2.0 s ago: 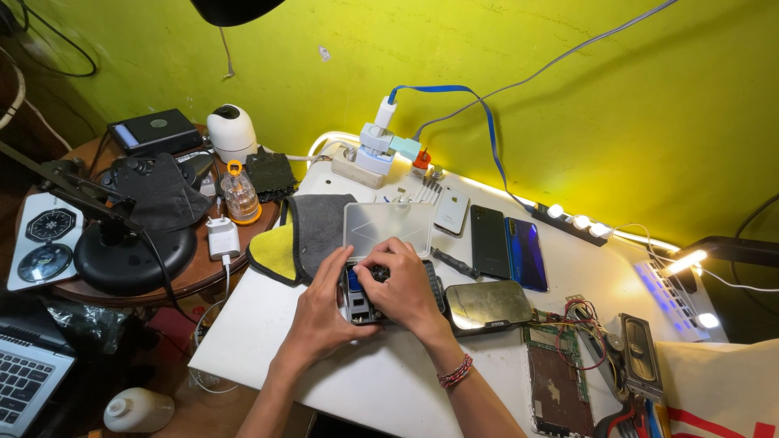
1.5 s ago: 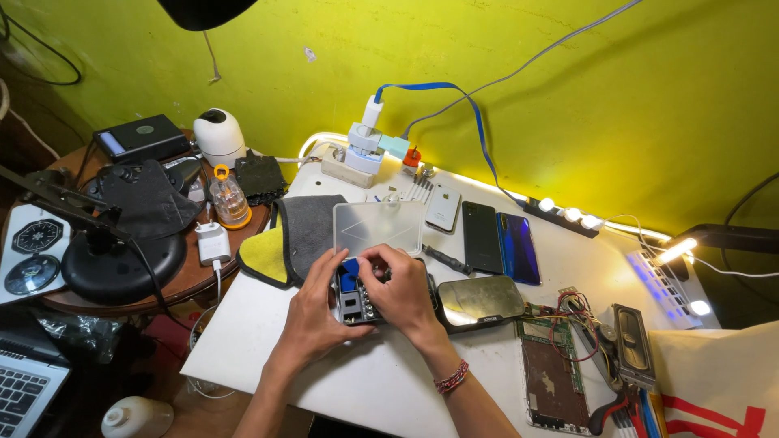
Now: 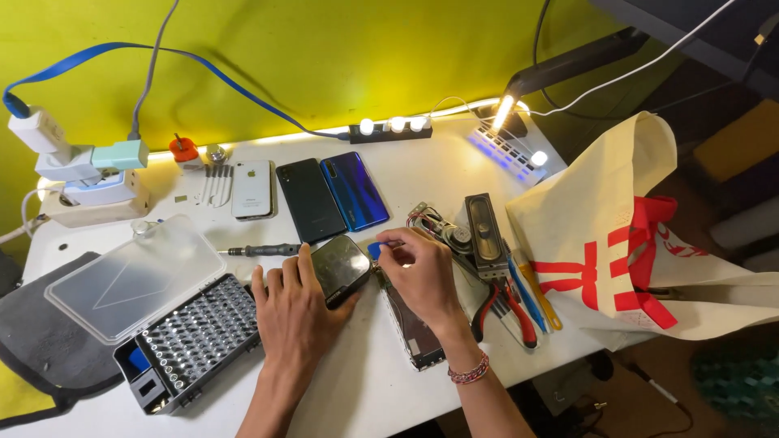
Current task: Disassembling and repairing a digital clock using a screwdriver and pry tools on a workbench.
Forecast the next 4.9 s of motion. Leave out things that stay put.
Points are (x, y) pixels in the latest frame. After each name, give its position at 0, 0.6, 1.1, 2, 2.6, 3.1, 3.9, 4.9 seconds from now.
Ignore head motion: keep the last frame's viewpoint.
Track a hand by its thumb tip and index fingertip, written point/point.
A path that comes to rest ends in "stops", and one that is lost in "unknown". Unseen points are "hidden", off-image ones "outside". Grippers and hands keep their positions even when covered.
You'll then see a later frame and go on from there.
blue plastic pry pick: (376, 251) (375, 249) (369, 250) (365, 248) (357, 247) (358, 250) (371, 248) (355, 246)
left hand: (362, 293)/(303, 246) (354, 309)/(322, 248) (346, 307)/(320, 249) (346, 305)/(321, 251) (336, 307)/(322, 254) (337, 305)/(322, 255) (352, 309)/(321, 251) (349, 308)/(321, 252)
right hand: (382, 250)/(374, 242) (383, 251)/(379, 240) (376, 252)/(372, 242) (375, 248)/(364, 242) (371, 247)/(355, 248) (374, 246)/(356, 248) (378, 252)/(377, 239) (365, 243)/(360, 246)

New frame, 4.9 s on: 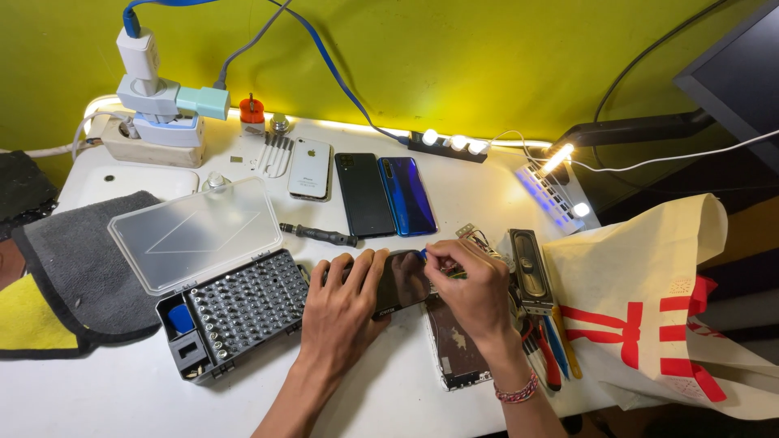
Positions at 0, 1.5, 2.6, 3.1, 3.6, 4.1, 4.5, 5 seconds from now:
left hand: (386, 313)/(382, 251) (387, 313)/(382, 249) (385, 306)/(381, 251) (383, 309)/(382, 251) (378, 306)/(379, 248) (385, 308)/(378, 248) (408, 304)/(379, 248) (374, 298)/(380, 250)
right hand: (433, 253)/(430, 256) (432, 257)/(427, 252) (432, 257)/(431, 244) (432, 259)/(431, 255) (425, 251)/(423, 251) (419, 256)/(416, 244) (435, 260)/(436, 254) (432, 255)/(431, 255)

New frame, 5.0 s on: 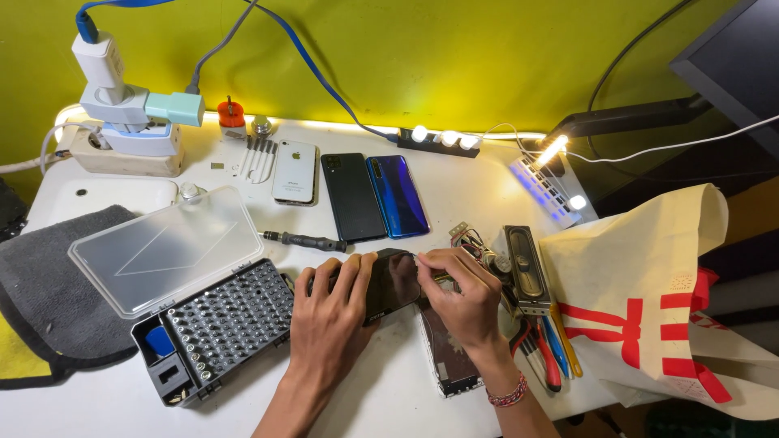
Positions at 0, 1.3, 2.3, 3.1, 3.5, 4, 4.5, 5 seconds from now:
black digital clock: (375, 285) (414, 294) (412, 263) (367, 256) stops
blue plastic pry pick: (415, 255) hidden hidden (452, 256) (443, 254) (445, 252) stops
left hand: (364, 304)/(368, 255) (409, 318)/(400, 264) (357, 281)/(391, 207) (330, 258)/(341, 211) (339, 262)/(344, 212) (353, 273)/(350, 218) (355, 282)/(348, 222) (356, 280)/(350, 223)
right hand: (422, 258)/(421, 259) (467, 265)/(468, 260) (490, 254)/(494, 248) (448, 258)/(457, 248) (446, 258)/(456, 266) (439, 256)/(449, 260) (435, 251)/(445, 259) (439, 249)/(448, 256)

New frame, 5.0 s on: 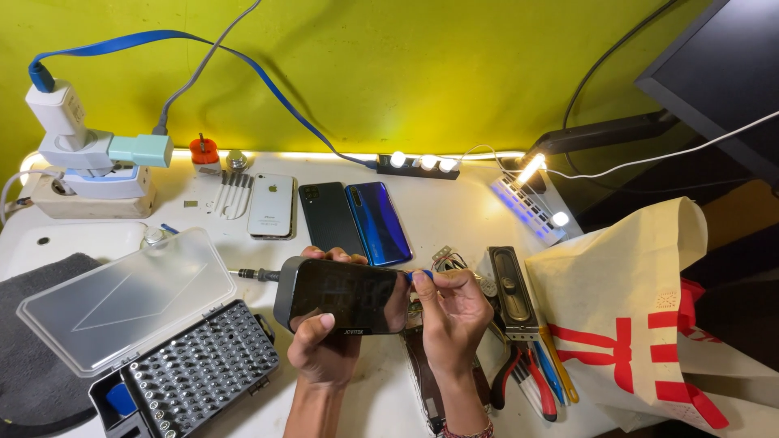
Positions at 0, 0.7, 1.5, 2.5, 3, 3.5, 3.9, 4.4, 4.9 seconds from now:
blue plastic pry pick: (420, 276) (419, 276) (425, 279) (418, 279) (414, 280) (422, 280) (413, 281) (412, 283) (410, 291)
left hand: (327, 320)/(321, 259) (330, 320)/(325, 260) (321, 320)/(321, 258) (339, 327)/(338, 269) (350, 327)/(332, 263) (338, 325)/(329, 264) (325, 322)/(321, 261) (311, 314)/(307, 258) (312, 313)/(307, 257)
right hand: (418, 278)/(429, 285) (417, 278)/(427, 281) (428, 282)/(439, 287) (413, 282)/(424, 291) (411, 284)/(423, 297) (416, 286)/(427, 289) (417, 284)/(417, 281) (419, 294)/(421, 286) (416, 303)/(417, 296)

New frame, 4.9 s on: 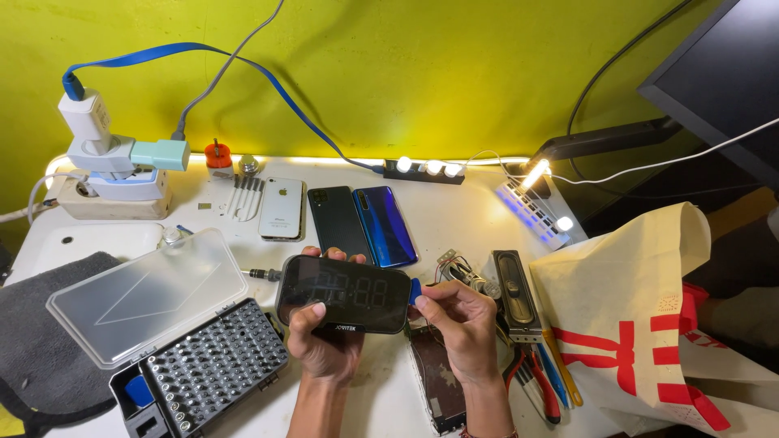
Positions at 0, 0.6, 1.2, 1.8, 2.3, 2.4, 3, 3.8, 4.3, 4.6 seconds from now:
blue plastic pry pick: (415, 291) (415, 297) (415, 297) (411, 300) (408, 302) (407, 299) (411, 301) (410, 302) (409, 303) (407, 308)
left hand: (320, 309)/(316, 256) (319, 307)/(316, 256) (317, 304)/(316, 254) (312, 305)/(312, 254) (309, 300)/(313, 253) (306, 300)/(310, 253) stops
right hand: (421, 302)/(421, 295) (418, 307)/(420, 303) (419, 307)/(416, 293) (413, 311)/(412, 297) (411, 312)/(409, 297) (409, 310)/(408, 297) (415, 305)/(413, 289) (416, 306)/(414, 291) (408, 315)/(413, 302) (404, 318)/(409, 306)

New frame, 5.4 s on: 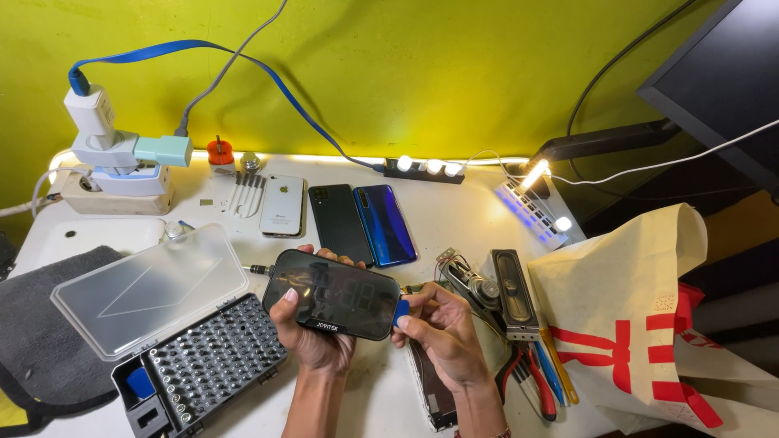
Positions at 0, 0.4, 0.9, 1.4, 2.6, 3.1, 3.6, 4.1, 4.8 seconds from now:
black digital clock: (331, 296) (330, 296) (337, 296) (347, 296) (348, 303) (342, 300) (339, 299) (335, 303) (343, 303)
blue plastic pry pick: (400, 311) (399, 313) (404, 309) (412, 315) (425, 294) (423, 295) (422, 292) (430, 292) (420, 297)
left hand: (291, 294)/(309, 250) (288, 293)/(307, 251) (295, 292)/(316, 251) (305, 284)/(331, 249) (306, 286)/(338, 251) (299, 289)/(328, 252) (306, 299)/(327, 254) (285, 300)/(317, 257) (298, 306)/(324, 255)
right hand: (400, 324)/(409, 312) (398, 324)/(406, 314) (408, 312)/(408, 303) (415, 309)/(415, 304) (436, 299)/(435, 291) (429, 302)/(432, 288) (427, 301)/(431, 292) (435, 303)/(439, 292) (424, 306)/(432, 300)

